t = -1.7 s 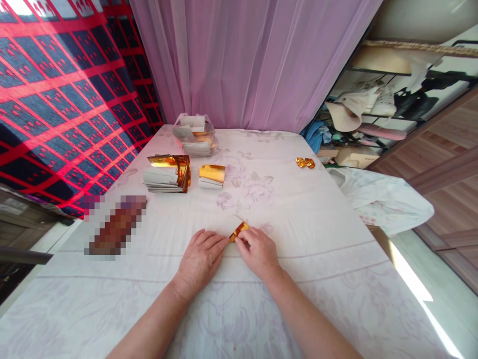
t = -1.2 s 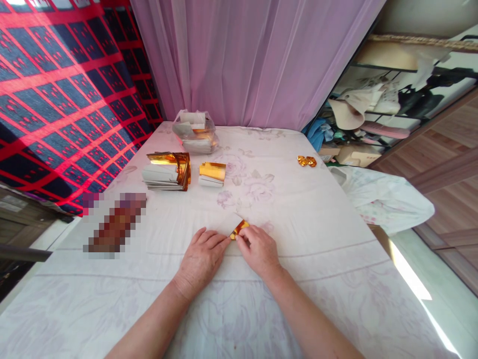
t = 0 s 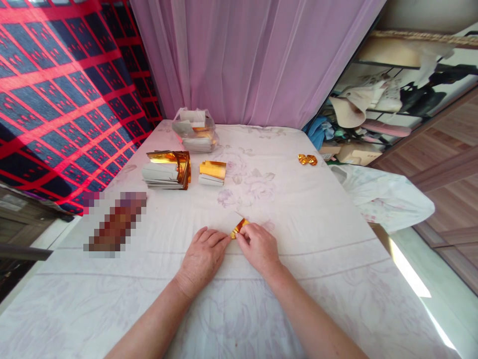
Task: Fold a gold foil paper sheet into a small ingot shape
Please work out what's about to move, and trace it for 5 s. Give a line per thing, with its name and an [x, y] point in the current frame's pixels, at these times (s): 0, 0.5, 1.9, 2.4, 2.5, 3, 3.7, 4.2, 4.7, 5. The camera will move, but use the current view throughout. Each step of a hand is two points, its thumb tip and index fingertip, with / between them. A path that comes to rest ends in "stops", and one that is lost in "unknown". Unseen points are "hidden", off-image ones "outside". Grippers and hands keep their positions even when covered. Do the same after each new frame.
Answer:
gold foil paper sheet: [238, 227] [238, 227] [238, 228] [238, 228] [238, 228] [237, 228] [236, 228] [237, 228] [233, 236] [234, 238]
left hand: [224, 247]/[232, 238] [224, 247]/[232, 238] [224, 247]/[233, 239] [224, 247]/[233, 239] [223, 247]/[233, 238] [224, 246]/[233, 240] [228, 254]/[234, 243] [240, 251]/[235, 237] [231, 250]/[229, 235] [232, 254]/[232, 238]
right hand: [240, 233]/[242, 238] [240, 233]/[242, 238] [240, 233]/[241, 235] [239, 234]/[241, 235] [236, 235]/[240, 234] [246, 234]/[240, 235] [244, 234]/[240, 234] [243, 233]/[239, 231] [243, 244]/[237, 242] [241, 228]/[235, 230]

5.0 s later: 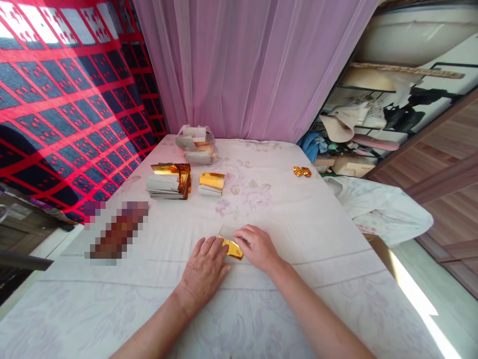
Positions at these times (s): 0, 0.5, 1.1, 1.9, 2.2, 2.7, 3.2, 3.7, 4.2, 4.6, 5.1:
gold foil paper sheet: [232, 247] [232, 251] [233, 249] [232, 243] [227, 234] stops
left hand: [229, 263]/[229, 248] [229, 270]/[228, 252] [231, 271]/[229, 252] [231, 270]/[229, 250] [227, 257]/[225, 243] [222, 246]/[227, 241] [221, 249]/[226, 242] stops
right hand: [238, 238]/[232, 239] [224, 239]/[224, 238] [223, 241]/[224, 237] [227, 222]/[227, 228] [250, 224]/[248, 227] [254, 225]/[248, 222] [253, 227]/[249, 227] [257, 222]/[255, 223] [261, 217]/[262, 217] [261, 216]/[263, 217] [258, 222]/[257, 222]

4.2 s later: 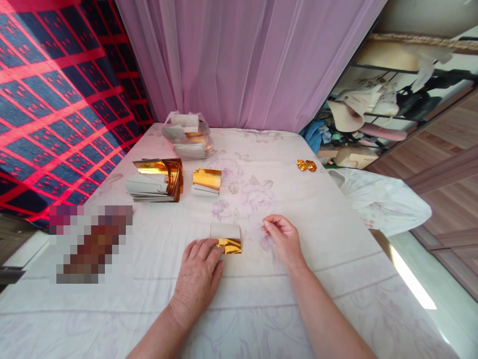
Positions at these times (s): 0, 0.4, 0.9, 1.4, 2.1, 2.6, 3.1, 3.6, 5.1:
gold foil paper sheet: [227, 239] [227, 239] [227, 240] [227, 241] [227, 242] [225, 240] [220, 248] stops
left hand: [219, 260]/[225, 251] [219, 260]/[225, 251] [218, 262]/[225, 251] [218, 262]/[224, 250] [221, 251]/[224, 247] [222, 248]/[225, 247] [215, 252]/[219, 253] [216, 255]/[220, 252] [219, 255]/[220, 252]
right hand: [264, 222]/[265, 221] [264, 221]/[266, 221] [260, 227]/[259, 226] [243, 255]/[234, 247] [235, 249]/[231, 247] [235, 249]/[229, 244] [227, 261]/[225, 262] [228, 252]/[226, 256] [228, 247]/[230, 253]

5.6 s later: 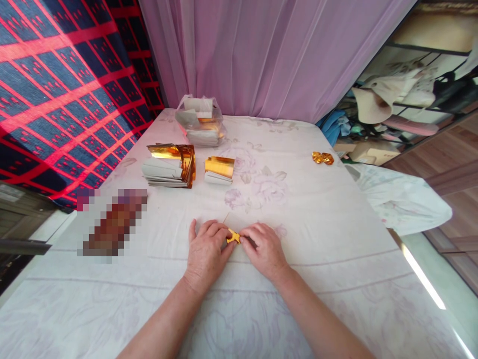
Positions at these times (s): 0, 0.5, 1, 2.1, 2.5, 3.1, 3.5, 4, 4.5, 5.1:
gold foil paper sheet: [234, 235] [232, 235] [234, 234] [234, 236] [231, 235] [236, 237] [236, 238] [230, 236] [237, 246] [238, 251]
left hand: [233, 239]/[232, 239] [232, 240]/[232, 239] [232, 240]/[231, 239] [230, 239]/[230, 240] [231, 239]/[230, 239] [230, 239]/[230, 239] [231, 239]/[230, 239] [219, 240]/[230, 235] [229, 246]/[236, 243] [232, 249]/[236, 248]
right hand: [242, 236]/[239, 239] [243, 241]/[236, 239] [253, 252]/[238, 239] [251, 248]/[239, 237] [243, 243]/[234, 236] [250, 247]/[241, 243] [253, 246]/[243, 237] [239, 248]/[234, 239] [239, 251]/[240, 245] [238, 256]/[241, 250]

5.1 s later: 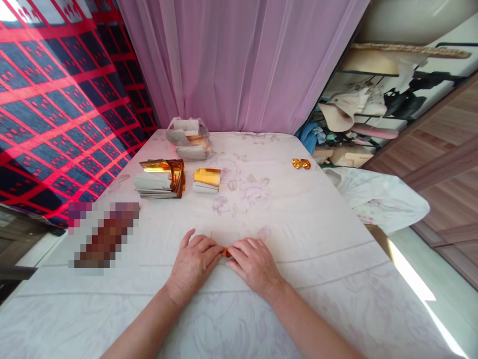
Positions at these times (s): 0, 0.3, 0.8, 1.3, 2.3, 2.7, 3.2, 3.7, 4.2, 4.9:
left hand: [220, 252]/[224, 250] [220, 252]/[221, 254] [220, 254]/[221, 255] [219, 248]/[217, 254] [217, 248]/[218, 250] [217, 249]/[225, 245] [217, 249]/[226, 243] stops
right hand: [227, 258]/[229, 253] [230, 254]/[232, 260] [236, 253]/[234, 255] [238, 247]/[236, 253] [238, 247]/[234, 246] [236, 248]/[228, 242] [235, 248]/[229, 243] [233, 260]/[226, 252] [241, 267]/[234, 253] [236, 260]/[232, 243]

